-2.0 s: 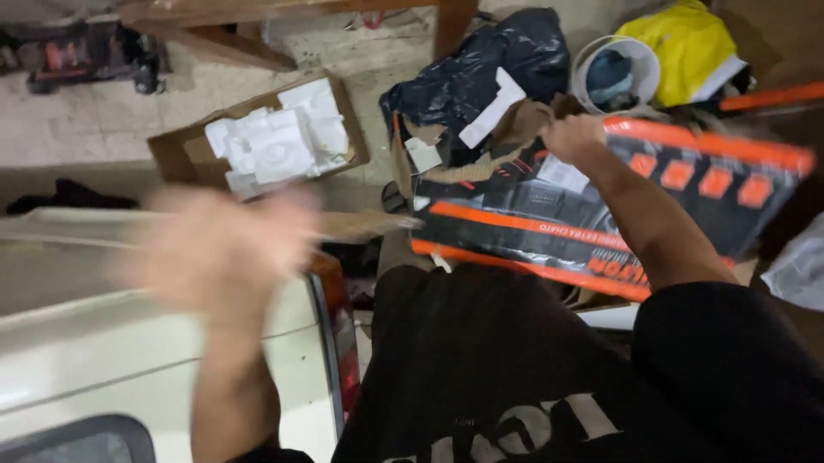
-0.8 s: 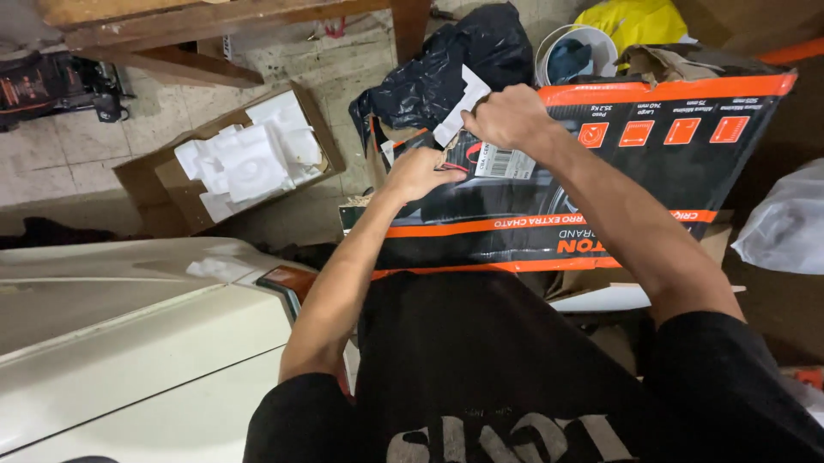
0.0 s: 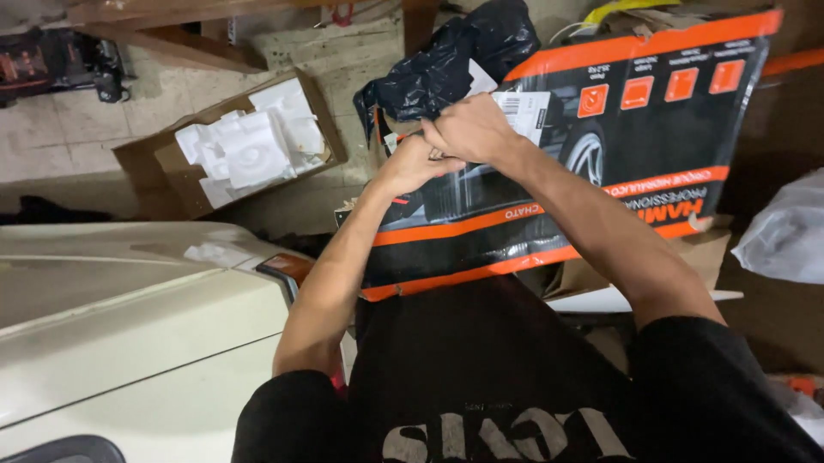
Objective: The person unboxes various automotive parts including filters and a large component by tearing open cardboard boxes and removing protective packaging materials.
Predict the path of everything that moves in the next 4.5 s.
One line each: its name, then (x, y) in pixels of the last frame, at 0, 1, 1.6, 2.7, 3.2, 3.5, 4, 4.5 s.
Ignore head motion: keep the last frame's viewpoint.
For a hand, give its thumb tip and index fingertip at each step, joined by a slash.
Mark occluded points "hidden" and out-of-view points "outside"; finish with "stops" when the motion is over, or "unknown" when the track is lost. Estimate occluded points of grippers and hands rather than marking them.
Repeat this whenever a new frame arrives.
black and orange cardboard box: (566, 167) (523, 181) (540, 177) (477, 150) (379, 47) (372, 52) (371, 99) (370, 140)
left hand: (466, 169)/(442, 166) (463, 185)/(447, 191) (473, 207)/(472, 205) (449, 211)/(443, 222) (467, 127)/(464, 125) (444, 120)/(439, 108) (446, 157)/(450, 152) (417, 174)/(399, 168)
right hand: (422, 130)/(453, 138) (427, 148)/(439, 147) (448, 110)/(467, 122) (702, 5)/(689, 22) outside unknown

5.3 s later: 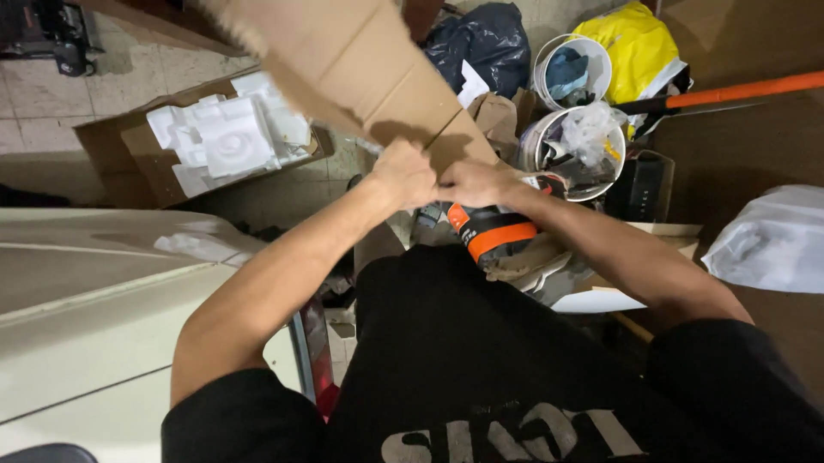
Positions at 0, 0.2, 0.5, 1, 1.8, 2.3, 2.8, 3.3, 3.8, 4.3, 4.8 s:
black and orange cardboard box: (406, 122) (360, 145) (365, 182) (361, 212) (376, 205) (373, 209) (384, 182) (453, 160) (486, 163) (447, 185) (411, 122)
left hand: (429, 189)/(418, 185) (407, 221)/(404, 217) (416, 230)/(412, 228) (429, 242)/(423, 240) (419, 242)/(419, 244) (415, 246)/(417, 257) (399, 215)/(401, 220) (349, 199)/(347, 201) (498, 225)/(532, 133) (496, 130)/(476, 138) (480, 72)/(453, 89)
right hand: (431, 195)/(443, 200) (414, 219)/(433, 221) (423, 233)/(445, 232) (462, 210)/(480, 209) (611, 98)/(612, 124) (620, 83)/(620, 99) (719, 81)/(734, 102) (644, 93)/(626, 127) (568, 142)/(547, 176) (536, 169)/(511, 179) (652, 191)/(623, 209)

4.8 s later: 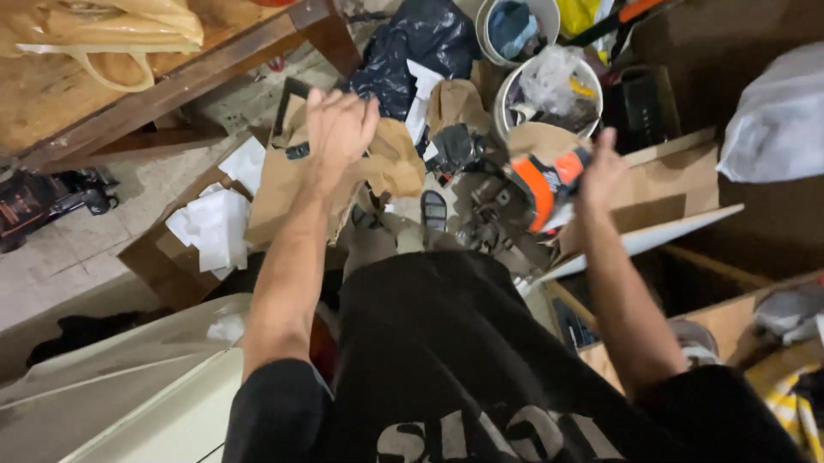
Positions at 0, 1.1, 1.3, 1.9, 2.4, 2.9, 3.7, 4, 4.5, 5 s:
black and orange cardboard box: (335, 167) (370, 178) (356, 196) (376, 181) (373, 188) (365, 179) (339, 172) (360, 167) (352, 170) (340, 199)
left hand: (375, 97)/(362, 119) (365, 157)/(347, 136) (382, 163)/(375, 164) (404, 142)/(393, 158) (404, 152)/(394, 166) (393, 130)/(385, 147) (326, 67)/(324, 101) (399, 97)/(381, 97) (411, 207)/(406, 175) (399, 132)/(388, 158)
right hand: (609, 130)/(589, 157) (444, 163)/(446, 150) (446, 146)/(431, 159) (417, 202)/(414, 162) (405, 196)/(420, 174) (410, 193)/(424, 188) (438, 223)/(438, 216) (432, 231)/(440, 223) (458, 204)/(458, 182) (410, 201)/(423, 175)

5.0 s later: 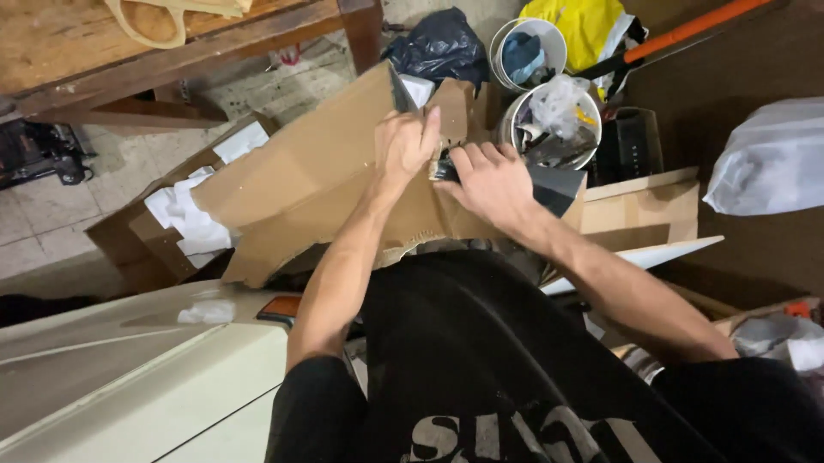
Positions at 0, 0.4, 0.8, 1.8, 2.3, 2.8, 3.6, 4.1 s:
black and orange cardboard box: (373, 174) (381, 177) (419, 200) (378, 162) (389, 140) (386, 144) (366, 203) (350, 210)
left hand: (443, 113)/(423, 141) (462, 147)/(439, 140) (466, 204)/(444, 185) (450, 206)/(443, 209) (443, 141)/(437, 136) (464, 168)/(454, 167) (470, 196)/(451, 187) (452, 195)/(434, 188)
right hand: (442, 183)/(460, 159) (462, 152)/(467, 139) (474, 168)/(486, 156) (497, 114)/(504, 134) (463, 138)/(473, 151) (520, 119)/(531, 141) (541, 133)/(539, 153) (477, 148)/(480, 123)

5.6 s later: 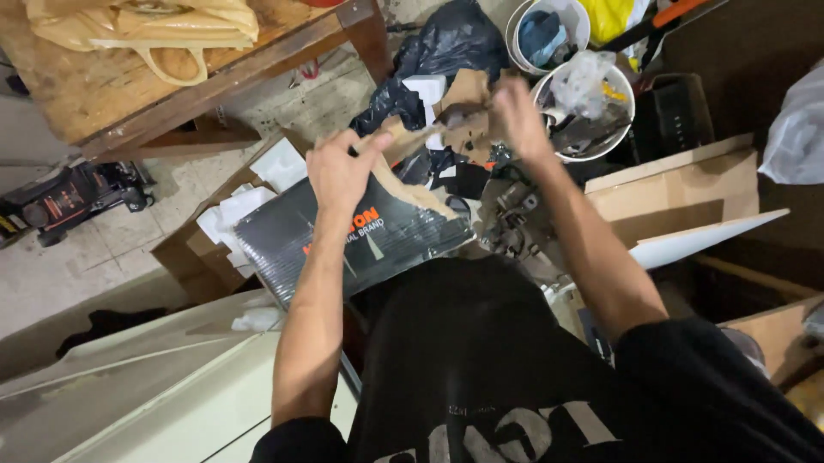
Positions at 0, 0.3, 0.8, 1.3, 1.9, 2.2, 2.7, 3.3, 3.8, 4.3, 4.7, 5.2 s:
black and orange cardboard box: (360, 225) (374, 194) (362, 166) (414, 168) (409, 171) (413, 174) (410, 176) (403, 173) (410, 170) stops
left hand: (393, 138)/(363, 162) (423, 101)/(385, 123) (449, 192)/(419, 114) (383, 156)/(377, 128) (387, 160)/(390, 146) (397, 160)/(398, 154) (407, 164)/(409, 153) (398, 165)/(395, 147) (412, 157)/(412, 151) (407, 170)/(402, 176) (393, 172)/(386, 174) (376, 119)/(360, 138)
right hand: (501, 97)/(509, 83) (452, 148)/(469, 91) (432, 138)/(442, 139) (429, 182)/(423, 163) (436, 180)/(429, 164) (441, 186)/(435, 171) (451, 186)/(444, 172) (427, 186)/(433, 144) (438, 139)/(438, 144) (444, 163)/(444, 172) (444, 187)/(439, 178) (410, 171)/(400, 151)

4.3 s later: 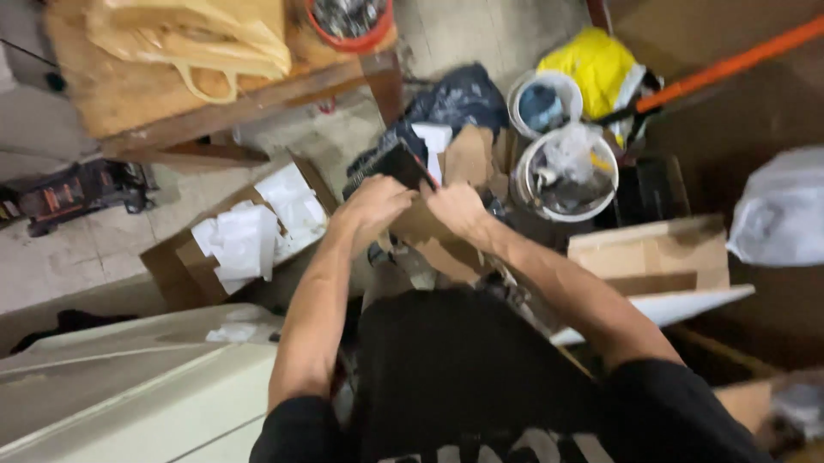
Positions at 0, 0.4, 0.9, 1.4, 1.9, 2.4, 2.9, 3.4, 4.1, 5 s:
black and orange cardboard box: (412, 199) (412, 203) (412, 199) (414, 216) (439, 186) (430, 185) (437, 179) (448, 174) (432, 165) (459, 198)
left hand: (407, 201)/(403, 205) (395, 200)/(387, 202) (386, 152)/(368, 167) (276, 105)/(264, 114) (436, 187)/(441, 165) (403, 142)/(383, 158) (374, 117)/(369, 142) (392, 106)/(390, 133) (426, 142)/(405, 159) (434, 183)/(376, 143)
right hand: (442, 198)/(442, 207) (440, 221)/(436, 212) (410, 203)/(403, 184) (445, 239)/(437, 217) (457, 180)/(464, 174) (444, 187)/(448, 181) (431, 208)/(432, 181) (446, 211)/(448, 180) (420, 186)/(429, 160) (471, 168)/(466, 156)

